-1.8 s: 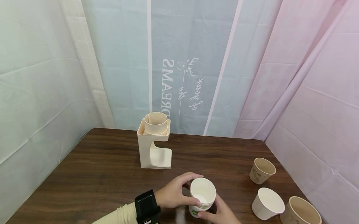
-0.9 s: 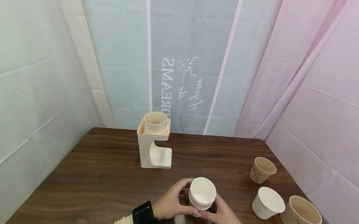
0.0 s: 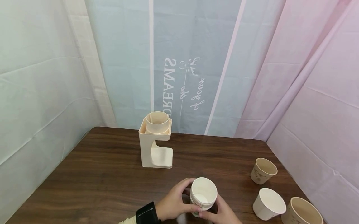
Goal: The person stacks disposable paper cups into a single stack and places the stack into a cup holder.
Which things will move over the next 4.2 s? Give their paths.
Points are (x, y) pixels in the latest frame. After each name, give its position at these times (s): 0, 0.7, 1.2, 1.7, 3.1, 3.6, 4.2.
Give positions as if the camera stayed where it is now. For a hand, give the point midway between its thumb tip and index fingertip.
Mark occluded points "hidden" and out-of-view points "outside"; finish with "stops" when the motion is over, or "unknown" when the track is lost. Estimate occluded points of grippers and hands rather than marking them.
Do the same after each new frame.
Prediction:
plain white paper cup: (269, 204) (269, 204) (269, 204) (269, 204) (269, 204) (263, 200) (263, 200)
right hand: (204, 202) (203, 203) (212, 204) unknown

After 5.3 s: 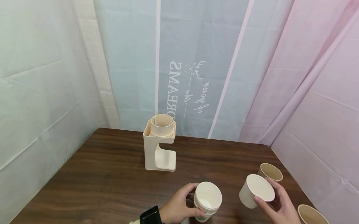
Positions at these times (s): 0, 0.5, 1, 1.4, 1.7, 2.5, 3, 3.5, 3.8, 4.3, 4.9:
stack of white paper cups with green print: (207, 203) (207, 203) (206, 205) (206, 210) stops
plain white paper cup: (257, 191) (241, 180) (224, 177) (216, 184) (214, 186) (210, 192) (209, 194) stops
right hand: (265, 191) (250, 180) (231, 176) (221, 182) (218, 185) (213, 192) (213, 195) (212, 195) (212, 194) (217, 194) (240, 191)

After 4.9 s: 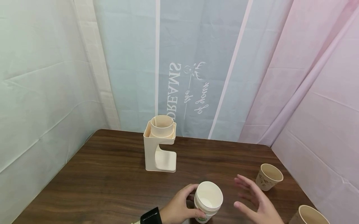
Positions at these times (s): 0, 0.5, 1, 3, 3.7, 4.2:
brown printed paper cup: (310, 217) (310, 217) (310, 217) hidden hidden (304, 207)
right hand: (240, 191) (272, 189) (302, 192) unknown

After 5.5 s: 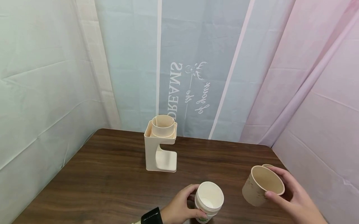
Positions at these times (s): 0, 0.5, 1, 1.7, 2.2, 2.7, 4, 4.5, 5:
brown printed paper cup: (263, 185) (239, 178) (221, 180) (213, 187) (212, 190) stops
right hand: (271, 182) (245, 175) (225, 177) (216, 186) (213, 191) (213, 193) (213, 194) (221, 187) (241, 174)

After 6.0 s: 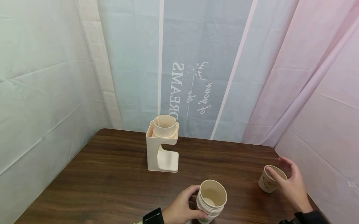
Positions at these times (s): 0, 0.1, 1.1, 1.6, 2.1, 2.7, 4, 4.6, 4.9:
brown printed paper cup: (271, 179) (271, 179) (272, 178) (272, 178) (270, 175) (261, 170) (227, 178) (218, 184) (217, 186)
right hand: (280, 164) (281, 164) (282, 175) (282, 174) (280, 171) (269, 164) (232, 175) (223, 182) (219, 184)

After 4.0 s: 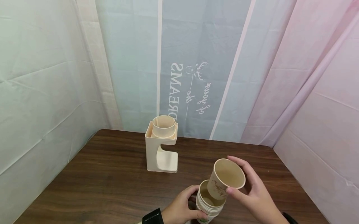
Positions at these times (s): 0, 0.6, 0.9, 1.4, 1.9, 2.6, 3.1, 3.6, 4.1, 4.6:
stack of white paper cups with green print: (208, 212) (208, 212) (208, 212) (207, 212) (206, 212) (205, 212) (207, 212) (209, 209) (209, 209) (205, 198)
brown printed paper cup: (226, 178) (218, 184) (216, 186) (213, 190) (213, 192) (213, 193) (213, 194) (213, 194) (212, 193) (208, 182)
left hand: (210, 204) (210, 204) (211, 204) (211, 203) (211, 203) (211, 203) (209, 200) (207, 205) (208, 204) (204, 195)
right hand: (231, 175) (222, 182) (219, 184) (215, 189) (214, 193) (215, 194) (219, 197) (217, 207) (216, 207) (212, 196)

